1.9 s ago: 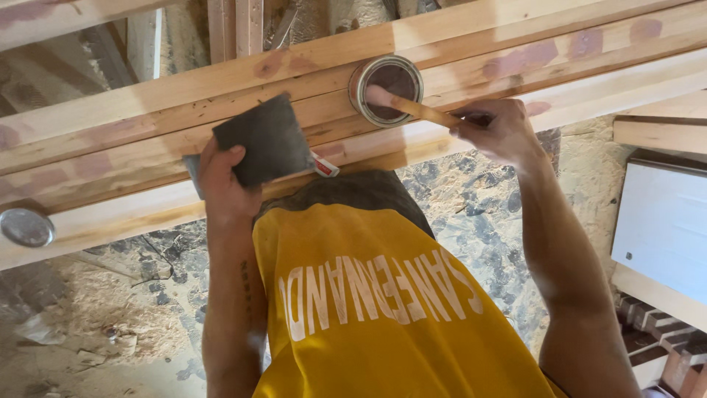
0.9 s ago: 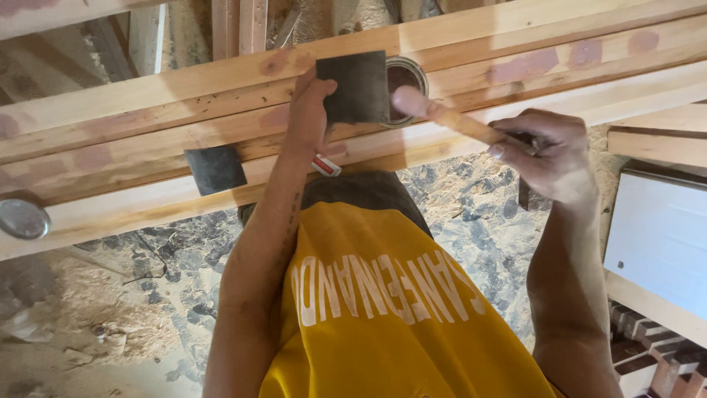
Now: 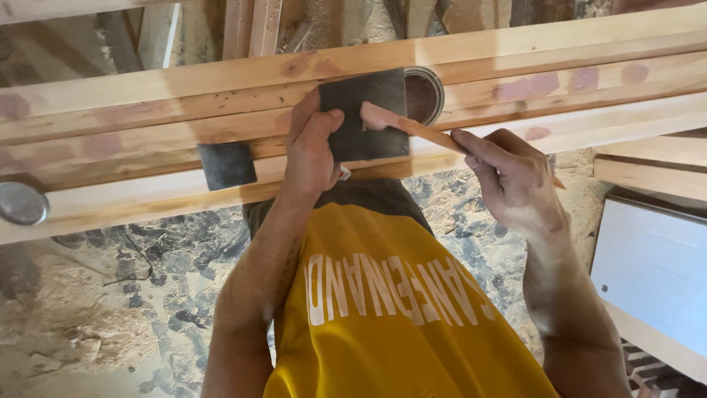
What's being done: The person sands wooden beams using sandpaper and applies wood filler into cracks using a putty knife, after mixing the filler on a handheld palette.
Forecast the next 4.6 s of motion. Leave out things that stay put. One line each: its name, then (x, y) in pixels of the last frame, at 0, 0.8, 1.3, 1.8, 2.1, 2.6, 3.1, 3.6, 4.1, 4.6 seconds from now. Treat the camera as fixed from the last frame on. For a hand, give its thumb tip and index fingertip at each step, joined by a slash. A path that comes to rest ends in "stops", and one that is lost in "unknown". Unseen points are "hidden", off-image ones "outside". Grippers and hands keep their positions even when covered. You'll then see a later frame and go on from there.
large dark metal scraper plate: (365, 115) (342, 112) (334, 117) (325, 121) (325, 121) (328, 110) (365, 98) (379, 112) (360, 113) (353, 123)
wooden stirring stick: (455, 145) (437, 124) (481, 116) (458, 114) (463, 129) (470, 137) (505, 137) (471, 141) (483, 139) (473, 154)
left hand: (334, 116)/(350, 86) (308, 116)/(315, 85) (303, 118)/(304, 92) (296, 124)/(294, 97) (296, 125)/(293, 100) (297, 112)/(307, 86) (342, 89)/(354, 70) (348, 106)/(361, 80) (329, 110)/(340, 83) (313, 116)/(327, 85)
right hand: (470, 155)/(462, 134) (459, 139)/(441, 126) (499, 127)/(486, 117) (478, 113)/(464, 111) (467, 123)/(461, 128) (484, 142)/(469, 136) (522, 145)/(505, 140) (496, 154)/(478, 142) (505, 153)/(491, 137) (488, 158)/(469, 145)

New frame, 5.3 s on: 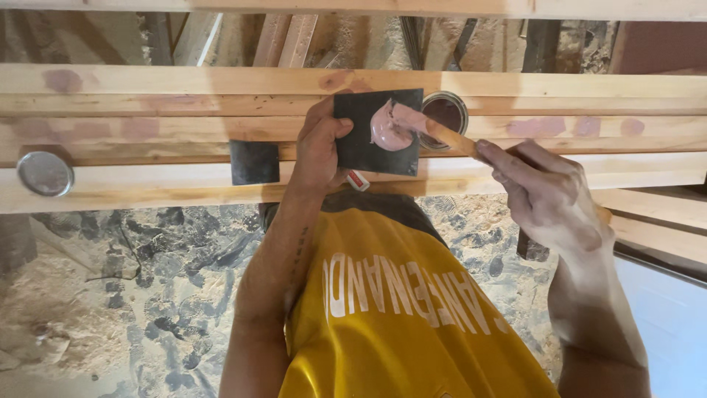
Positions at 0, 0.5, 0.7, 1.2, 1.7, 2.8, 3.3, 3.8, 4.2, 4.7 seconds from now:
large dark metal scraper plate: (378, 132) (362, 130) (357, 135) (338, 137) (339, 136) (402, 110) (435, 118) (430, 117) (414, 118) (410, 113)
wooden stirring stick: (482, 153) (501, 141) (511, 165) (510, 149) (486, 147) (537, 157) (542, 153) (534, 161) (542, 176) (552, 176)
left hand: (342, 126)/(362, 99) (334, 128)/(341, 110) (328, 131)/(329, 110) (309, 139)/(315, 114) (309, 137)/(317, 111) (379, 97)/(390, 83) (396, 108)/(413, 79) (385, 102)/(414, 79) (376, 102)/(400, 82) (378, 104)/(407, 86)
right hand: (504, 167)/(485, 143) (515, 156)/(507, 138) (538, 175)/(521, 157) (516, 136)/(524, 154) (470, 141)/(476, 140) (546, 166)/(541, 158) (562, 169)/(566, 153) (536, 176)/(540, 159) (555, 191)/(543, 173) (570, 197)/(556, 173)

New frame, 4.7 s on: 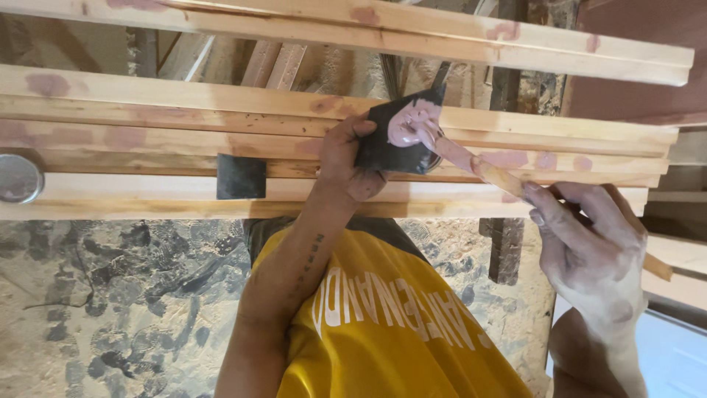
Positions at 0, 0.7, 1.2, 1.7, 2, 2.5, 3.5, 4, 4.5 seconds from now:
large dark metal scraper plate: (400, 133) (393, 120) (392, 129) (393, 133) (327, 113) (251, 152) (253, 183) (309, 169) (370, 169)
wooden stirring stick: (525, 190) (545, 162) (521, 191) (517, 188) (506, 183) (459, 162) (417, 202) stops
red and white hardener tube: (348, 191) (348, 191) (348, 191) (348, 191) (348, 191) (348, 191) (321, 171) (367, 163) (411, 175)
left hand: (371, 123)/(397, 109) (365, 114)/(391, 103) (362, 117)/(384, 102) (362, 119)/(387, 108) (297, 108)/(319, 87) (222, 156)/(235, 141) (218, 194)/(232, 161) (283, 196)/(289, 174) (337, 187)/(349, 176)
right hand: (541, 208)/(530, 185) (532, 198)/(523, 177) (511, 222)/(502, 189) (496, 219)/(487, 188) (484, 187)/(477, 175) (450, 167)/(453, 161) (317, 172)/(326, 163) (385, 159)/(382, 145) (442, 176)/(427, 154)

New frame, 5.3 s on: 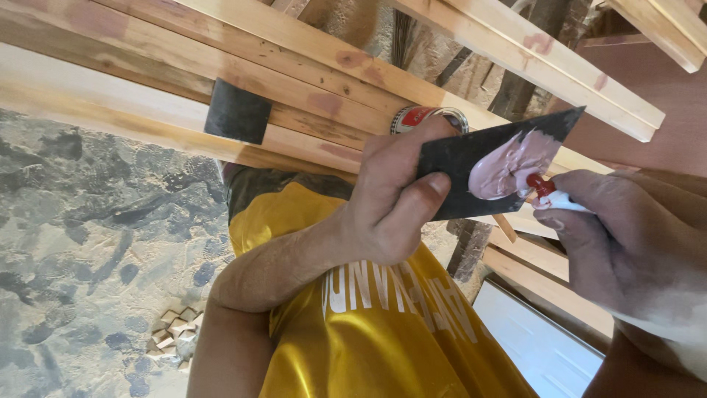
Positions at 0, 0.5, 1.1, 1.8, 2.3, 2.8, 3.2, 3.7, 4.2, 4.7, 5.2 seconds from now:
large dark metal scraper plate: (495, 166) (473, 152) (302, 109) (167, 215) outside outside outside outside outside outside outside
red and white hardener tube: (563, 200) (568, 196) (430, 156) (340, 162) (343, 169) stops
left hand: (435, 180)/(445, 178) (420, 161)/(432, 163) (266, 137)/(266, 103) (181, 234)/(127, 253) outside outside outside outside outside outside unknown
right hand: (551, 216)/(533, 209) (535, 212)/(522, 207) (422, 165)/(424, 145) (340, 145)/(350, 136) (275, 143)/(290, 140) (246, 183)/(258, 169) (281, 134)/(316, 136) (260, 106)/(291, 106) unknown

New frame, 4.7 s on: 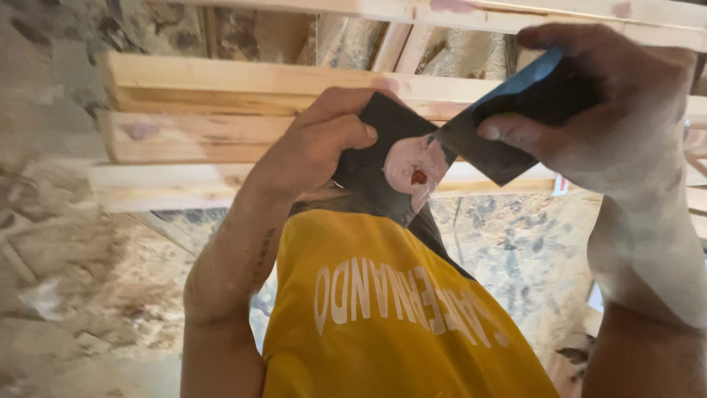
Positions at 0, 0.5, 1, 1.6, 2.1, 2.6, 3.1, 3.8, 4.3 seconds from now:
large dark metal scraper plate: (394, 158) (431, 143) (450, 124) (456, 134) (460, 137) (474, 136) (481, 131) (492, 125) (489, 122)
small dark metal scraper plate: (514, 119) (573, 142) (557, 165) (552, 150) (543, 170) (559, 176) (566, 166) (609, 125) (572, 162)
left hand: (363, 133)/(383, 105) (393, 117)/(413, 88) (420, 123)/(440, 96) (430, 132)/(459, 108) (433, 134)/(467, 108) (450, 131)/(483, 103) (459, 124)/(494, 100) (467, 122)/(501, 94) (466, 121)/(500, 89)
right hand: (492, 128)/(535, 45) (522, 137)/(566, 76) (524, 159)/(550, 95) (537, 157)/(534, 151) (526, 167)/(518, 158) (544, 169)/(531, 161) (550, 168)/(531, 150) (563, 150)/(560, 135) (550, 173)/(537, 152)

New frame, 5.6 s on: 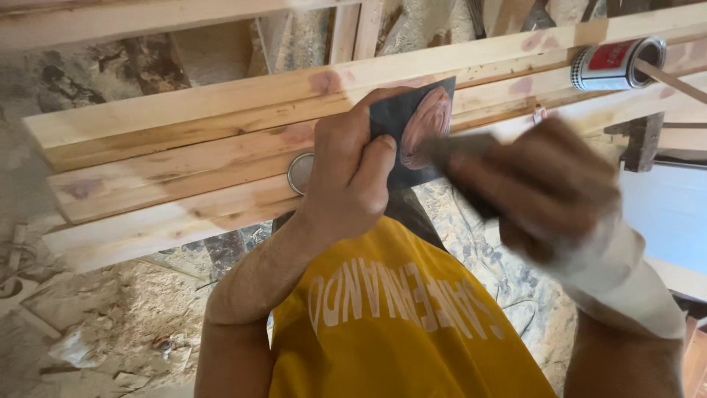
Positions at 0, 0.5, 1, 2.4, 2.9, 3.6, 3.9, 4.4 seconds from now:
large dark metal scraper plate: (411, 133) (408, 123) (400, 116) (394, 119) (396, 116) (405, 115) stops
small dark metal scraper plate: (470, 168) (495, 144) (487, 155) (474, 154) (452, 175) (473, 132) (465, 158) (487, 139)
left hand: (381, 136)/(416, 97) (379, 129)/(404, 94) (373, 122)/(393, 90) (367, 133)/(399, 91) (366, 129)/(397, 80) (370, 132)/(398, 82) (374, 134)/(396, 90) (369, 133)/(395, 81)
right hand: (479, 168)/(465, 154) (498, 159)/(466, 146) (478, 171)/(467, 162) (466, 152)/(446, 138) (468, 158)/(442, 134) (495, 157)/(460, 139) (474, 164)/(461, 144) (485, 170)/(459, 142)

